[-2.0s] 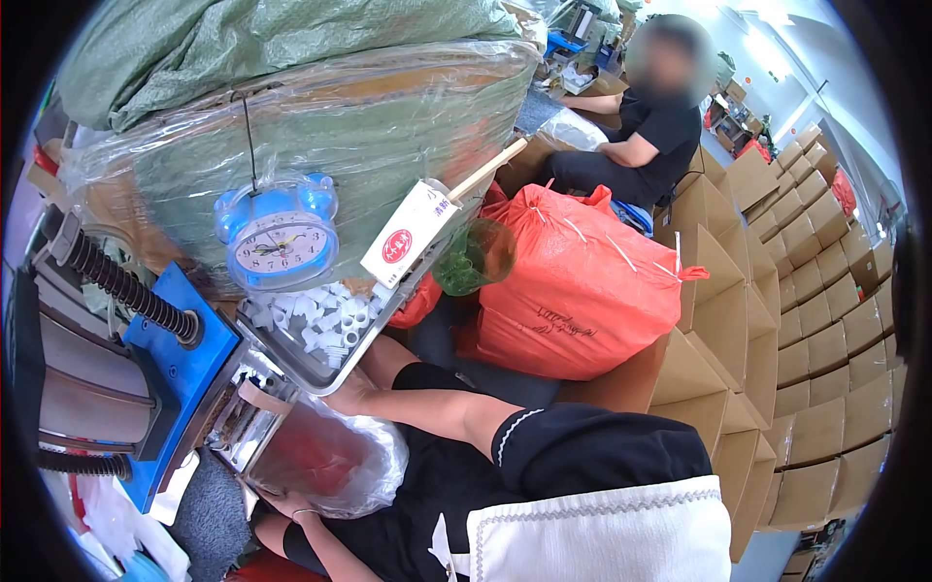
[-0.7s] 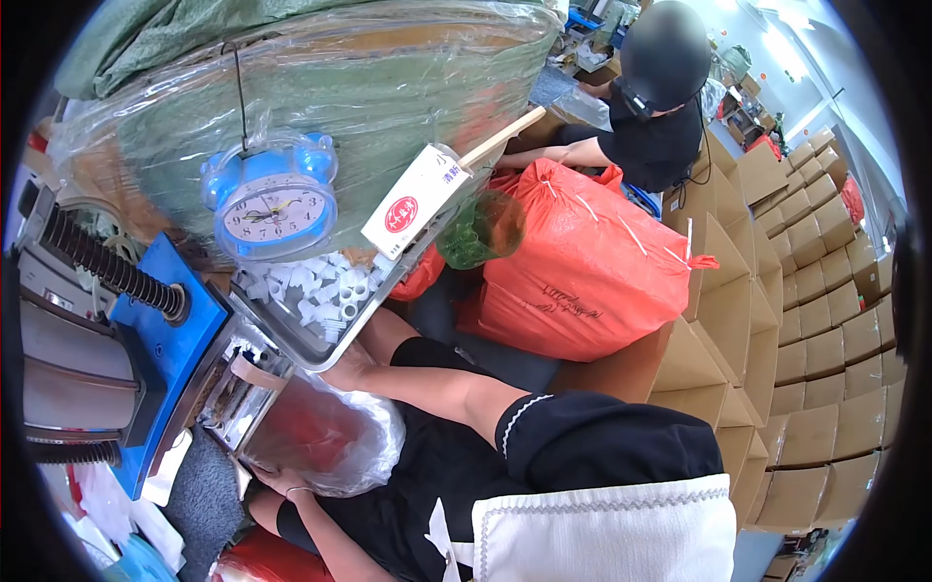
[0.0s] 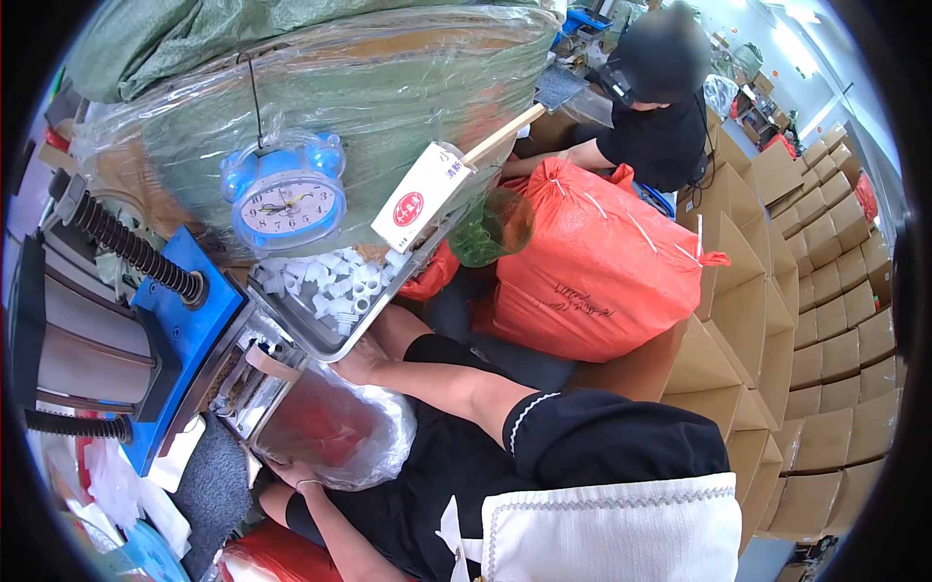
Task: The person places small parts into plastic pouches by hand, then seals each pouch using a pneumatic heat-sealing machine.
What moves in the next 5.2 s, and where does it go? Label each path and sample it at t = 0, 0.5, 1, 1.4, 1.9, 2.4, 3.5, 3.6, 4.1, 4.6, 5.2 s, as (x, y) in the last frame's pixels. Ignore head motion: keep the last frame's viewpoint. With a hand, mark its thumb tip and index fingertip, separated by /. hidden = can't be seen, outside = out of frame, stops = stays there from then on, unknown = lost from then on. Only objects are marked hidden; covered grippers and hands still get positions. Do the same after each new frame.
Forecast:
left hand: (290, 457)/(261, 452) (292, 456)/(262, 452) (288, 454)/(261, 450) (291, 456)/(261, 451) (293, 450)/(257, 456) (284, 502)/(256, 505) (294, 501)/(274, 517) (293, 501)/(273, 517) (300, 504)/(278, 519) (303, 503)/(279, 517) (310, 501)/(283, 516)
right hand: (327, 360)/(325, 343) (328, 361)/(326, 345) (327, 359)/(328, 343) (328, 360)/(328, 345) (329, 358)/(330, 334) (328, 358)/(329, 329) (634, 179)/(649, 164) (636, 155)/(653, 142) (616, 162)/(635, 149) (609, 169)/(617, 168) (611, 171)/(614, 172)

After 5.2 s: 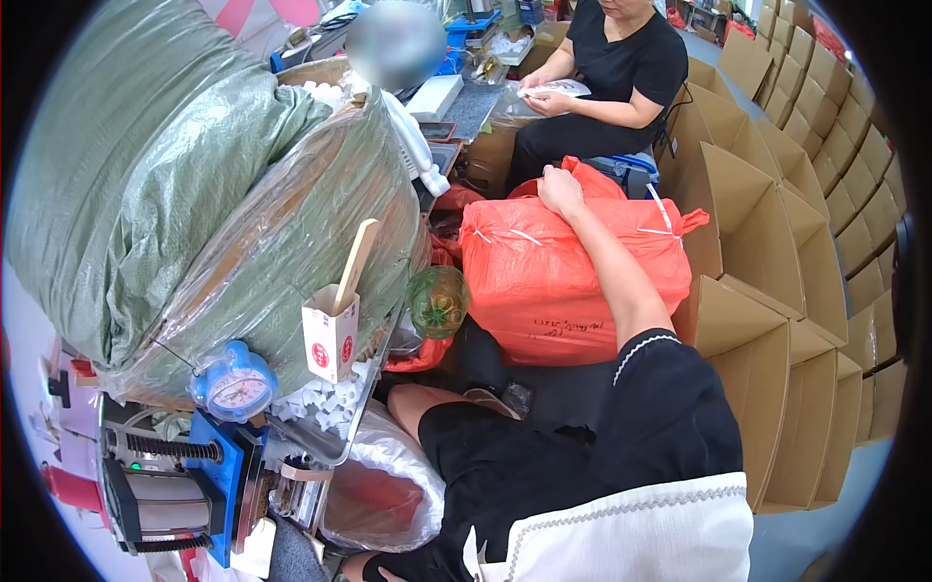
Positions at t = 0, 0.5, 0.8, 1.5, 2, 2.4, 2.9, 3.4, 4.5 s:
silver spouted pouch with red logo: (548, 90) (548, 90) (548, 90) (548, 90) (548, 90) (533, 130) (494, 283) (371, 480) (387, 532)
left hand: (379, 563)/(358, 579) (378, 564)/(355, 581) (378, 564)/(355, 580) (376, 562)/(355, 578) (377, 561)/(356, 575) (382, 562)/(361, 573) (413, 492)/(398, 470) (393, 525)/(351, 507) (362, 533)/(361, 521)
right hand: (543, 180)/(549, 177) (543, 180)/(548, 177) (541, 179)/(547, 182) (544, 161)/(558, 137) (520, 132)/(530, 112) (524, 128)/(532, 123) (514, 281)/(503, 276) (401, 494)/(383, 474) (379, 480)/(384, 487)

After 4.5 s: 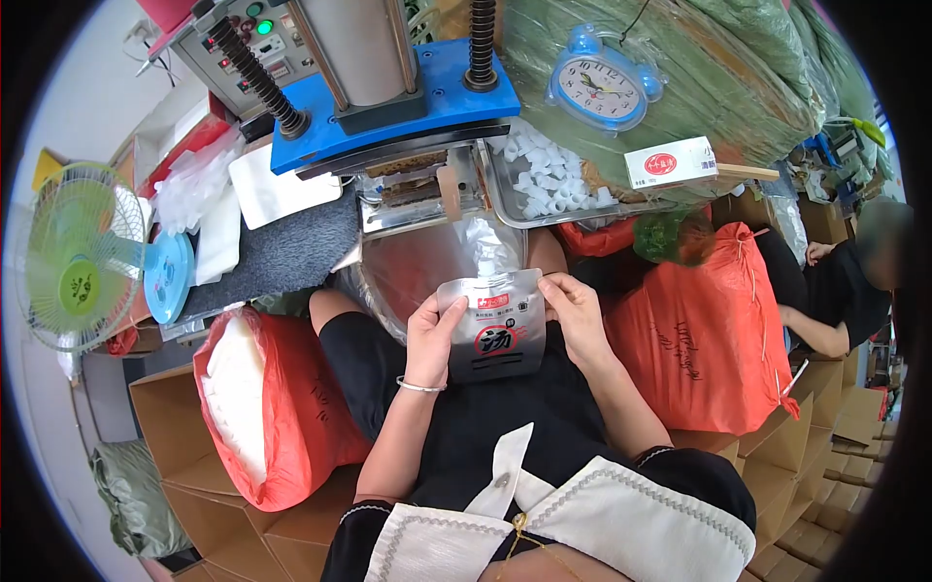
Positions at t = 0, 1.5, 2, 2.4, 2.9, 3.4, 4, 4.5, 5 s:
silver spouted pouch with red logo: (494, 326) (487, 324) (494, 325) (492, 328) (488, 326) (484, 328) (483, 328) (496, 316) (468, 349)
right hand: (544, 281)/(534, 290) (533, 284)/(523, 291) (526, 283)/(521, 287) (524, 279)/(517, 284) (522, 280)/(516, 285) (514, 288)/(510, 291) (515, 286)/(510, 291) (532, 270)/(525, 277) (530, 270)/(511, 267)

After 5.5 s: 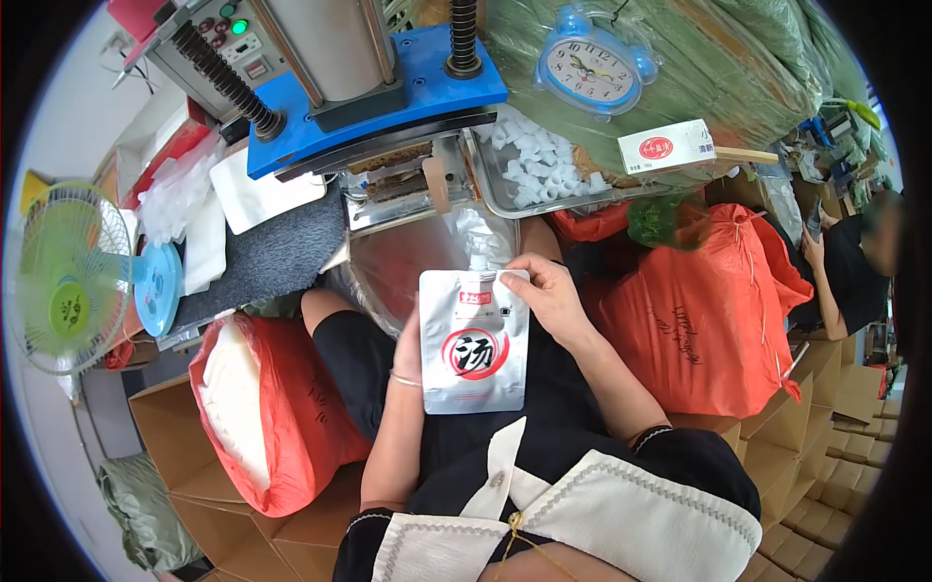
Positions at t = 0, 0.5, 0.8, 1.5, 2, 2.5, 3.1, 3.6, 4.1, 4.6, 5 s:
silver spouted pouch with red logo: (473, 340) (484, 336) (487, 338) (488, 340) (476, 305) (494, 321) (487, 323) (479, 327) (478, 332) (480, 329) (473, 320)
left hand: (418, 297)/(458, 290) (437, 297)/(454, 290) (438, 298)/(455, 289) (440, 300)/(455, 289) (498, 340)/(492, 292) (452, 305)/(452, 294) (454, 307)/(457, 298) (450, 306)/(452, 302) (445, 312)/(449, 302) (448, 320)/(447, 304) (449, 311)/(443, 305)
right hand: (503, 277)/(501, 279) (517, 268)/(506, 270) (518, 268)/(508, 274) (516, 268)/(507, 275) (485, 309)/(486, 265) (515, 276)/(499, 278) (503, 291)/(488, 291) (496, 297)/(480, 296) (493, 295)/(478, 296) (493, 290)/(479, 292) (483, 303)/(480, 301)

